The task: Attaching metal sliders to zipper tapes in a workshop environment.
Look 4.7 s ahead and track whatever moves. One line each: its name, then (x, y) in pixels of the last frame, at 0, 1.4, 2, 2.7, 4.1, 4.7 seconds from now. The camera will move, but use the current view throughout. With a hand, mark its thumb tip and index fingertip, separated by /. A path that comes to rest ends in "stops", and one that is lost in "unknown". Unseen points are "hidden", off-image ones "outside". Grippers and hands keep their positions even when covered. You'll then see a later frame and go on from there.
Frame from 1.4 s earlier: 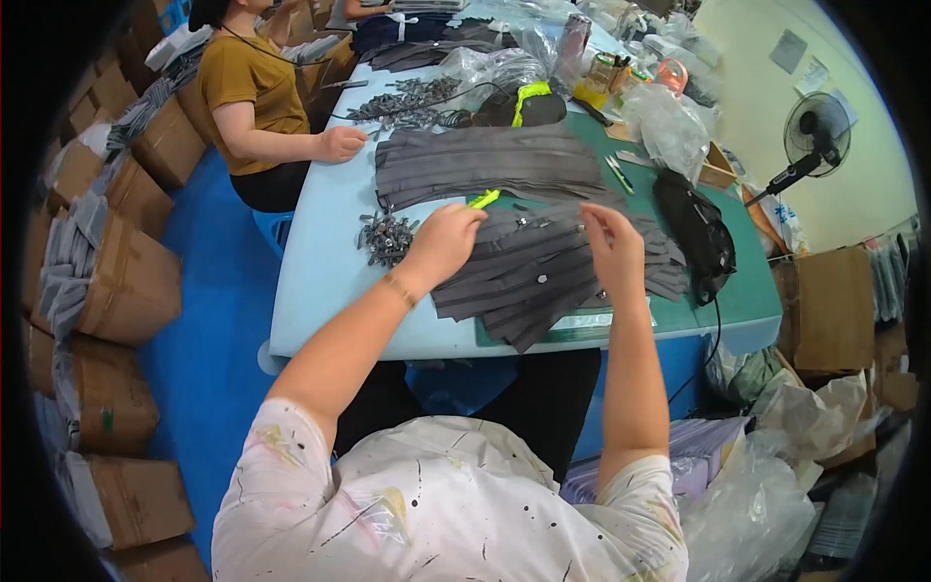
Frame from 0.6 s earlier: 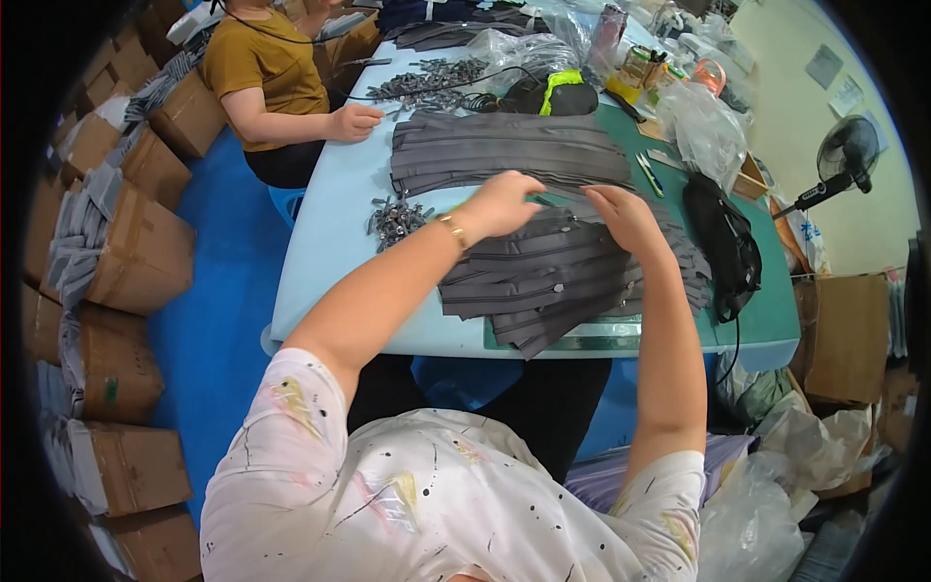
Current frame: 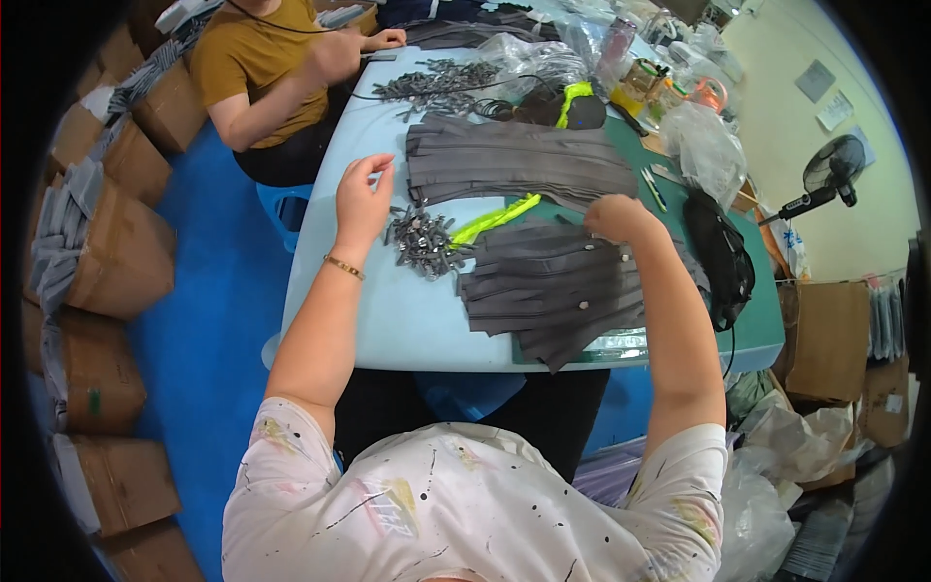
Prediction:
neon yellow fabric strip: (495, 220) (484, 156) (486, 210) (480, 220) (493, 211) (493, 211)
left hand: (387, 171)/(387, 161) (464, 221)/(454, 211) (467, 239)/(454, 232) (458, 235)/(446, 229) (457, 225)/(452, 214) (471, 251)/(461, 235)
right hand: (593, 225)/(591, 223) (534, 177)/(536, 172) (531, 190)/(531, 186) (534, 219)/(531, 215) (573, 183)/(573, 184) (584, 189)/(583, 178)

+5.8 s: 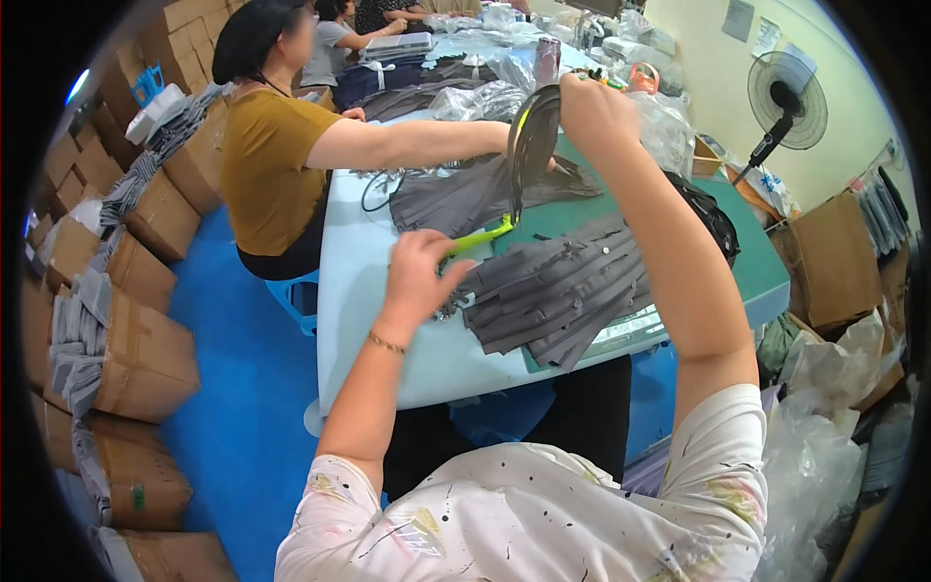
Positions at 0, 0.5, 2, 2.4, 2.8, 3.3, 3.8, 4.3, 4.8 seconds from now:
bunch of grey zipper tapes: (524, 150) (373, 292) (438, 381) (367, 388) (441, 396) (415, 402) (416, 404) (433, 440) (385, 384)
single grey zipper tape: hidden hidden (476, 350) (491, 354) (491, 379) (482, 381) (451, 420) (466, 427) (435, 390)
left hand: (468, 270)/(455, 248) (316, 247)/(357, 209) (461, 373)/(470, 387) (370, 360)/(393, 353) (496, 404)/(482, 373) (422, 386)/(448, 375) (446, 394)/(439, 383) (458, 422)/(450, 401) (395, 356)/(407, 357)
right hand: (575, 98)/(576, 97) (493, 328)/(462, 283) (478, 353)/(482, 330) (551, 308)/(554, 304) (475, 385)/(473, 373) (485, 374)/(491, 359) (457, 407)/(441, 388) (460, 397)/(457, 385) (457, 347)/(454, 340)

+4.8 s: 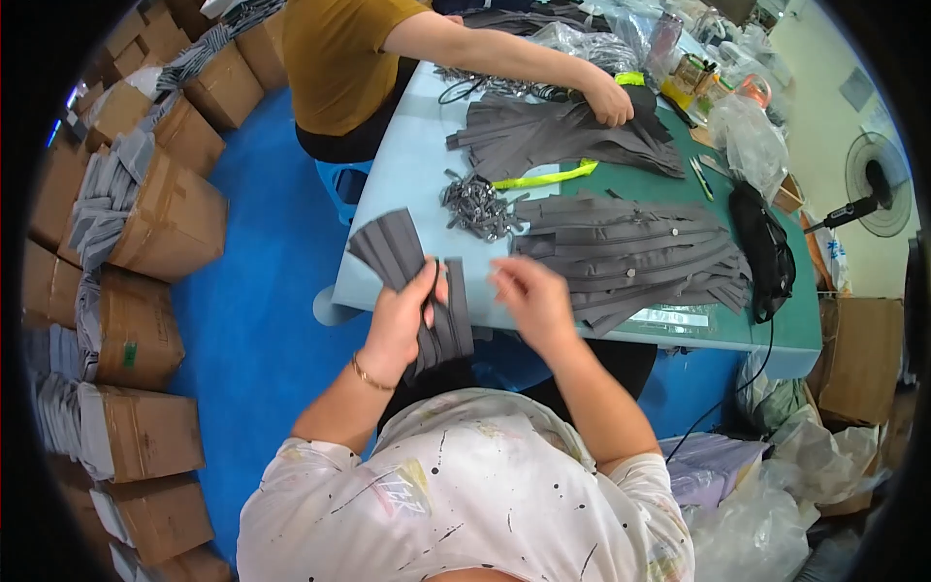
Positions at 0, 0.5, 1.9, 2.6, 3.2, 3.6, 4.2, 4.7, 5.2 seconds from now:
bunch of grey zipper tapes: (410, 291) (427, 270) (436, 260) (437, 258) (437, 262) (442, 263) (446, 262) (443, 258) (432, 256)
single grey zipper tape: (460, 313) (468, 299) (475, 298) (473, 298) (472, 293) (475, 299) (462, 297) (476, 299) (473, 296)
left hand: (430, 265)/(441, 270) (448, 243)/(455, 247) (463, 244)/(466, 252) (463, 247)/(465, 253) (463, 242)/(467, 249) (473, 245)/(475, 249) (473, 250)/(469, 255) (473, 250)/(472, 251) (458, 243)/(463, 228)
right hand: (496, 276)/(495, 268) (506, 235)/(509, 219) (483, 243)/(471, 236) (481, 244)/(474, 235) (496, 236)/(489, 227) (497, 236)/(486, 230) (492, 237)/(481, 233) (489, 241)/(482, 231) (467, 253)/(479, 216)

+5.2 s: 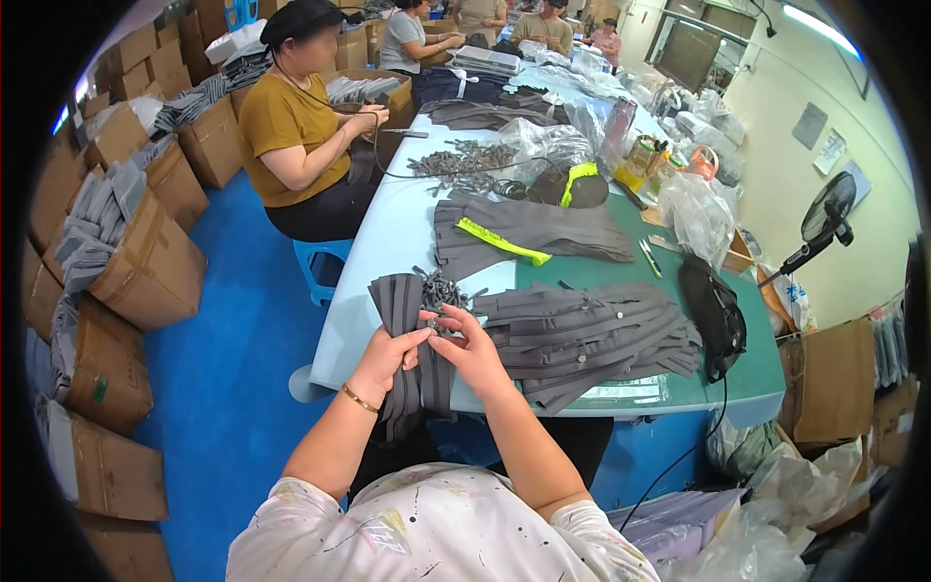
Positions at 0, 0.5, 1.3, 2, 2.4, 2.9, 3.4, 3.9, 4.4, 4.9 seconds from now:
bunch of grey zipper tapes: (402, 342) (394, 332) (402, 344) (403, 351) (404, 349) (403, 348) (415, 353) (412, 356) stops
small metal zipper slider: (433, 326) (439, 321) (440, 330) (437, 341) stops
left hand: (424, 331)/(429, 317) (416, 319)/(419, 310) (426, 328)/(428, 319) (429, 343)/(431, 335) (432, 348)/(434, 339) (436, 351)/(429, 346) (443, 356)/(440, 357) (438, 353)/(438, 351) (436, 355)/(437, 355) (440, 361)/(440, 360)
right hand: (433, 340)/(444, 306) (447, 330)/(451, 320) (446, 333)/(445, 335) (442, 345)/(442, 346) (442, 352)/(443, 341) (447, 353)/(442, 330) (449, 351)/(445, 330) (448, 353)/(445, 334) (447, 357)/(443, 341) (447, 351)/(446, 343)

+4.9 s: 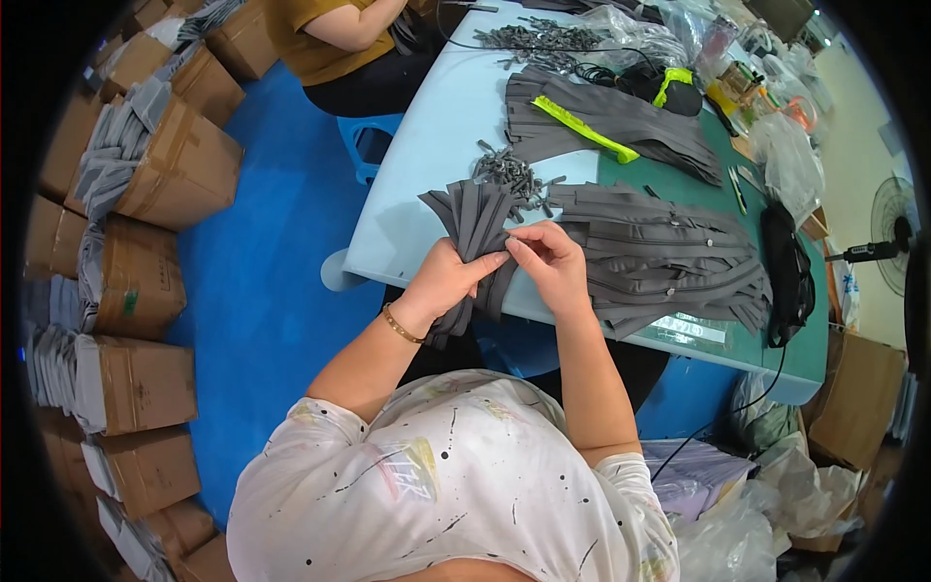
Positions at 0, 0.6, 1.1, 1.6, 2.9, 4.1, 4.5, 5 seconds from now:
bunch of grey zipper tapes: (468, 250) (460, 248) (513, 247) (512, 251) (544, 262) (475, 270) (463, 269) (449, 318)
single grey zipper tape: (496, 288) (491, 284) (552, 264) (537, 295) (598, 281) hidden hidden hidden
single grey zipper tape: hidden hidden hidden hidden hidden (533, 273) (510, 300) (489, 321)
small metal zipper slider: (508, 236) (503, 239) (580, 221) (554, 261) hidden hidden hidden hidden
left hand: (503, 255)/(502, 253) (501, 258)/(495, 246) (541, 280)/(539, 264) (553, 287)/(549, 264) (567, 276)/(580, 289) (487, 246)/(512, 267) (500, 279)/(497, 263) (489, 303)/(494, 293)
right hand: (513, 245)/(512, 235) (507, 247)/(506, 239) (598, 228)/(594, 222) (560, 275)/(563, 271) (609, 239)/(614, 217) (546, 267)/(565, 257) (518, 284)/(515, 270) (513, 283)/(508, 276)

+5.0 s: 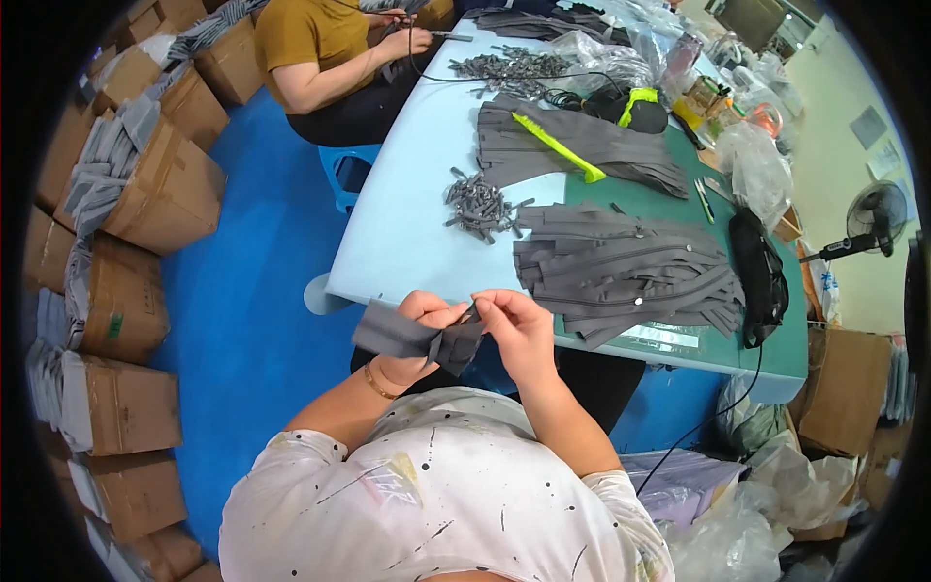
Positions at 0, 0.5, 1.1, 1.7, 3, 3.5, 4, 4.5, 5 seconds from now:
bunch of grey zipper tapes: (422, 340) (413, 258) (441, 254) (443, 259) (439, 256) (443, 256) (440, 258) (420, 257) (432, 250)
single grey zipper tape: (460, 342) (443, 296) (469, 291) (469, 299) (467, 300) (468, 296) (464, 300) (463, 295) (472, 296)
small metal zipper slider: hidden hidden (499, 214) (488, 245) (479, 246) (482, 249) (477, 253) (464, 235) (475, 229)
left hand: (458, 325)/(463, 315) (439, 250)/(445, 255) (471, 239)/(477, 240) (469, 252)/(472, 250) (472, 257)/(469, 254) (478, 256)/(475, 256) (474, 259)/(472, 257) (449, 243)/(452, 233) (463, 232)/(471, 217)
right hand: (480, 305)/(476, 299) (507, 234)/(505, 227) (506, 217)/(511, 213) (500, 240)/(491, 228) (489, 250)/(486, 239) (494, 247)/(487, 240) (488, 252)/(485, 243) (471, 249)/(474, 231) (482, 234)/(482, 233)

